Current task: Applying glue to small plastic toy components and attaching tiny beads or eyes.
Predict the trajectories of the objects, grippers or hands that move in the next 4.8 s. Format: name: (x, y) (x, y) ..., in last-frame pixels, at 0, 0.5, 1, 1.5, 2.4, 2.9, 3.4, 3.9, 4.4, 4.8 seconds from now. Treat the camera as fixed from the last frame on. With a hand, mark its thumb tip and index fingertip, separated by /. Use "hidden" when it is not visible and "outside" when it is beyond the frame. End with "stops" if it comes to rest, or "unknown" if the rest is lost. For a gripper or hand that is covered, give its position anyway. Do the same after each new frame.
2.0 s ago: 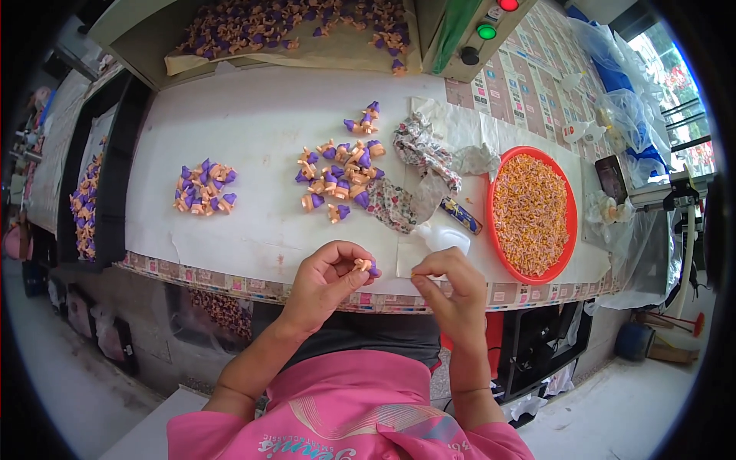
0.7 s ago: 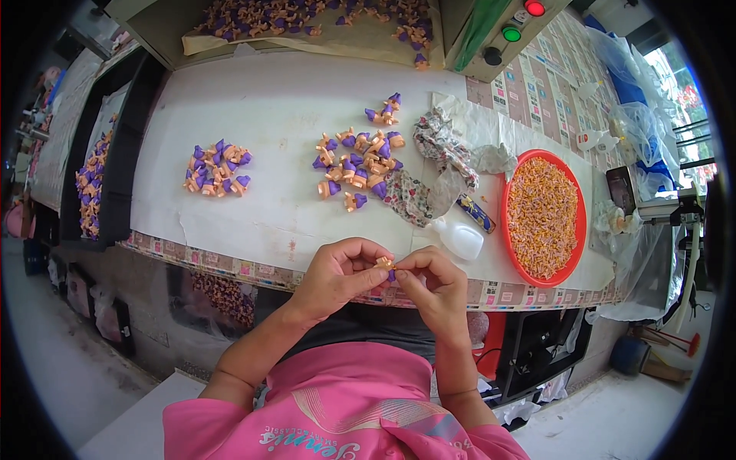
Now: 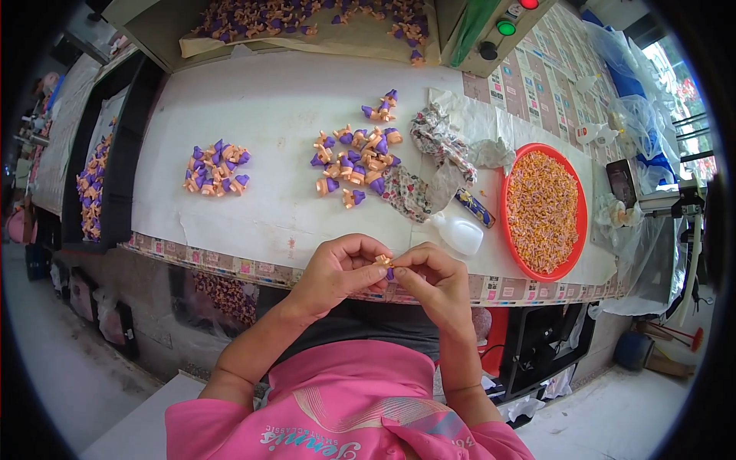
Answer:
purple and peach toy figurine: (385, 266) (384, 271) (382, 275) (374, 273) (329, 244) (281, 214) (273, 205) (259, 201) stops
left hand: (383, 267)/(388, 256) (390, 278)/(394, 260) (390, 280)/(395, 265) (384, 278)/(386, 265) (324, 254)/(322, 244) (267, 224)/(270, 210) (262, 213)/(264, 202) (252, 212)/(254, 202) (243, 207)/(246, 195) (247, 210)/(251, 198)
right hand: (398, 274)/(397, 265) (400, 279)/(402, 263) (399, 279)/(402, 267) (399, 281)/(399, 267) (394, 282)/(394, 272) (397, 283)/(397, 273) (422, 284)/(425, 274) (501, 250)/(506, 242) (475, 239)/(484, 224) (479, 244)/(491, 227)

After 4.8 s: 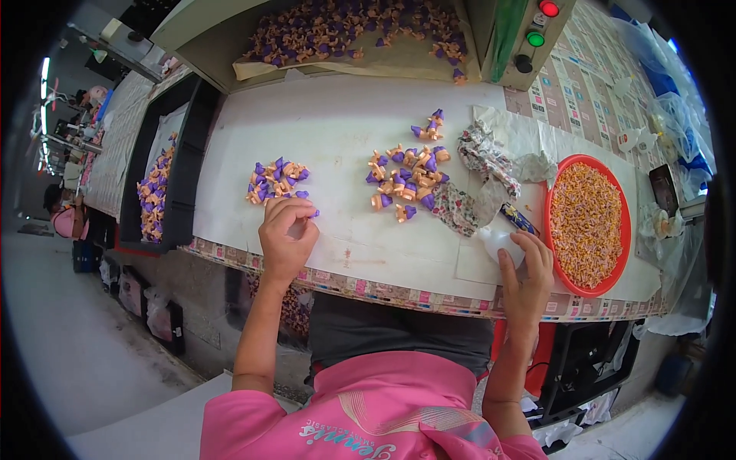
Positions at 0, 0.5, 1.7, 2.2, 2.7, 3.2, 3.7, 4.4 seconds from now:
white glue squeeze bottle: (501, 245) (505, 265) (497, 303) (494, 302) (495, 303) (505, 289) (504, 254) (504, 246)
purple and peach toy figurine: (381, 200) (384, 202) (439, 268) (439, 269) (440, 270) (437, 270) (439, 274) (442, 275)
left hand: (306, 221)/(309, 211) (372, 224)/(379, 209) (449, 280)/(454, 263) (449, 279)/(454, 264) (447, 282)/(454, 266) (449, 283)/(456, 267) (476, 285)/(482, 271) (478, 288)/(484, 273)
right hand: (508, 253)/(519, 237) (505, 280)/(522, 261) (490, 314)/(513, 291) (487, 311)/(509, 290) (489, 313)/(511, 292) (501, 297)/(520, 284) (548, 266)/(561, 256) (588, 223)/(591, 219)

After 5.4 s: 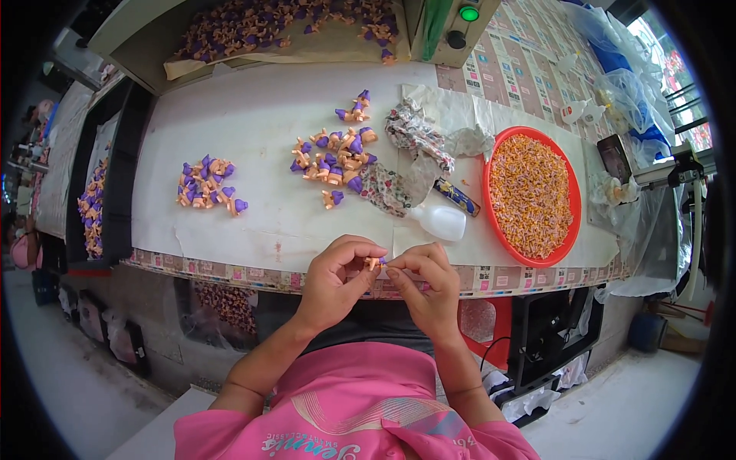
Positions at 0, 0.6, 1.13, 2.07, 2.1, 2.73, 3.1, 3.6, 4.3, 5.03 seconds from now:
purple and peach toy figurine: (374, 263) (376, 265) (377, 268) (378, 271) (379, 271) (380, 270) (278, 220) (241, 224) (252, 220) (243, 204)
left hand: (376, 269)/(383, 251) (374, 267)/(383, 254) (373, 270)/(383, 257) (374, 276)/(386, 262) (375, 276)/(386, 262) (378, 276)/(386, 261) (280, 223)/(283, 211) (243, 227)/(245, 215) (247, 226)/(250, 211) (335, 209)/(333, 193)
right hand: (392, 272)/(397, 265) (390, 271)/(394, 266) (390, 272)/(394, 269) (390, 274)/(396, 269) (390, 274)/(396, 269) (394, 275)/(398, 268) (419, 271)/(423, 264) (408, 264)/(413, 258) (416, 269)/(421, 264) (438, 237)/(457, 212)

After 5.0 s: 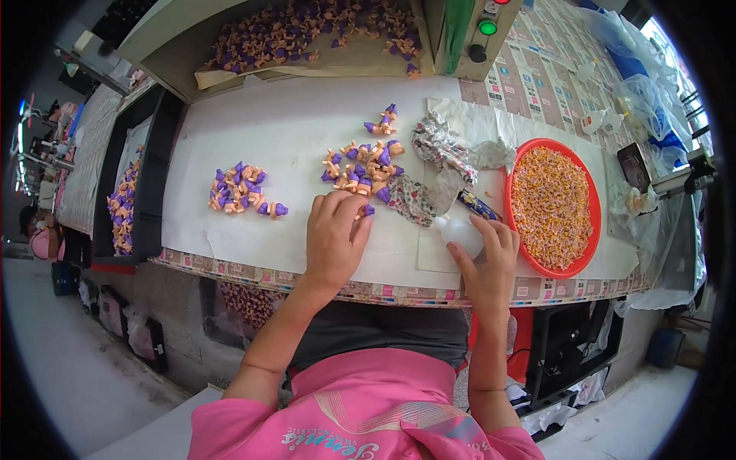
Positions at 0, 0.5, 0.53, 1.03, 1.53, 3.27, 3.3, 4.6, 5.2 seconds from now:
white glue squeeze bottle: (459, 235) (457, 281) (457, 284) (456, 291) (455, 290) (465, 232) stops
purple and peach toy figurine: (365, 210) (387, 253) (389, 255) (398, 259) (399, 259) (402, 265) (401, 263) (399, 271) (402, 274)
left hand: (364, 218)/(363, 202) (388, 258)/(387, 244) (390, 259)/(389, 246) (401, 267)/(399, 251) (402, 268)/(399, 250) (427, 272)/(427, 255) (427, 272)/(427, 255) (397, 271)/(399, 262) (397, 277)/(400, 265)
right hand: (458, 245)/(476, 222) (437, 289)/(459, 267) (437, 292)/(459, 271) (436, 300)/(459, 277) (435, 299)/(458, 276) (542, 196)/(544, 190) (541, 196)/(544, 191) (412, 273)/(417, 272) (411, 275)/(416, 272)

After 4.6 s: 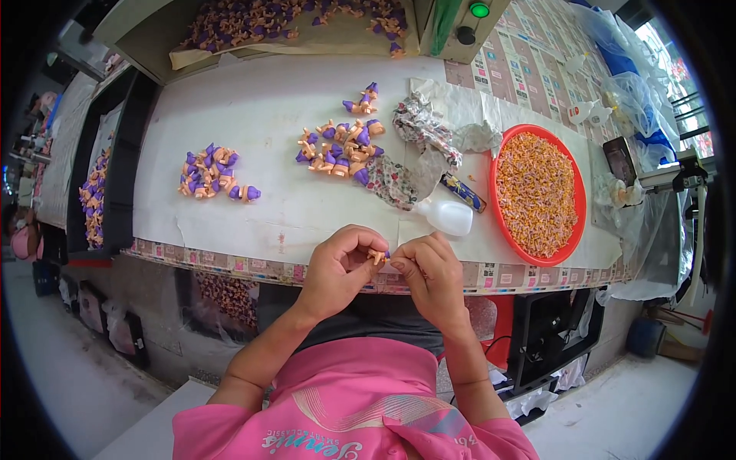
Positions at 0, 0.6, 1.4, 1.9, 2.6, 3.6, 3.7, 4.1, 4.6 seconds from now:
white glue squeeze bottle: (447, 216) (447, 216) (447, 216) (447, 216) (447, 216) (447, 216) (447, 216) (442, 216) (439, 241)
purple and peach toy figurine: (379, 256) (382, 260) (381, 266) (380, 264) (384, 261) (359, 243) (317, 220) (256, 200) (257, 201)
left hand: (380, 258)/(382, 247) (380, 264)/(384, 251) (375, 271)/(382, 258) (377, 271)/(382, 257) (383, 267)/(387, 257) (356, 251)/(358, 241) (313, 227)/(315, 218) (267, 200)/(263, 186) (318, 176)/(318, 161)
right hand: (397, 260)/(404, 259) (396, 263)/(401, 259) (393, 266)/(397, 263) (394, 265)/(397, 262) (399, 267)/(403, 261) (409, 257)/(411, 249) (434, 246)/(437, 235) (455, 223)/(464, 200) (434, 255)/(453, 230)

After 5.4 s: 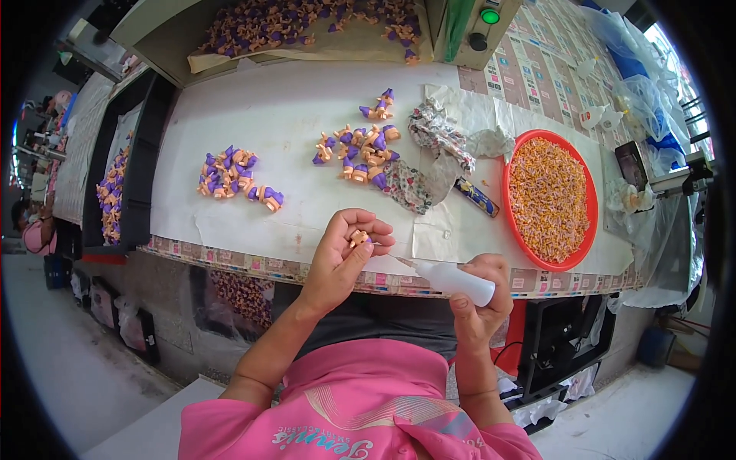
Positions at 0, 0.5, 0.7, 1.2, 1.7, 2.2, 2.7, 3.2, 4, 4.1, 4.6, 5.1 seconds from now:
white glue squeeze bottle: (460, 283) (465, 287) (461, 287) (457, 285) (455, 285) (465, 282) (458, 230) (464, 226) stops
purple and peach toy figurine: (359, 238) (394, 251) (398, 250) (396, 250) (395, 251) (397, 252) (411, 254) (416, 257) (411, 258) (409, 259) (399, 256) (397, 256)
left hand: (376, 239)/(375, 221) (402, 257)/(402, 237) (404, 259)/(402, 240) (402, 258)/(395, 243) (401, 258)/(396, 245) (403, 258)/(398, 246) (424, 262)/(417, 247) (433, 266)/(426, 253) (424, 269)/(417, 254) (421, 270)/(414, 255) (405, 265)/(402, 248) (399, 263)/(397, 247)
right hand: (443, 296)/(464, 268) (452, 296)/(477, 272) (448, 296)/(473, 271) (443, 295)/(467, 270) (441, 291)/(467, 269) (450, 286)/(474, 266) (481, 236)/(496, 229) (554, 197)/(555, 188) (544, 188)/(545, 186) (545, 187)/(547, 184) (479, 243)/(476, 244) (423, 266)/(415, 258)

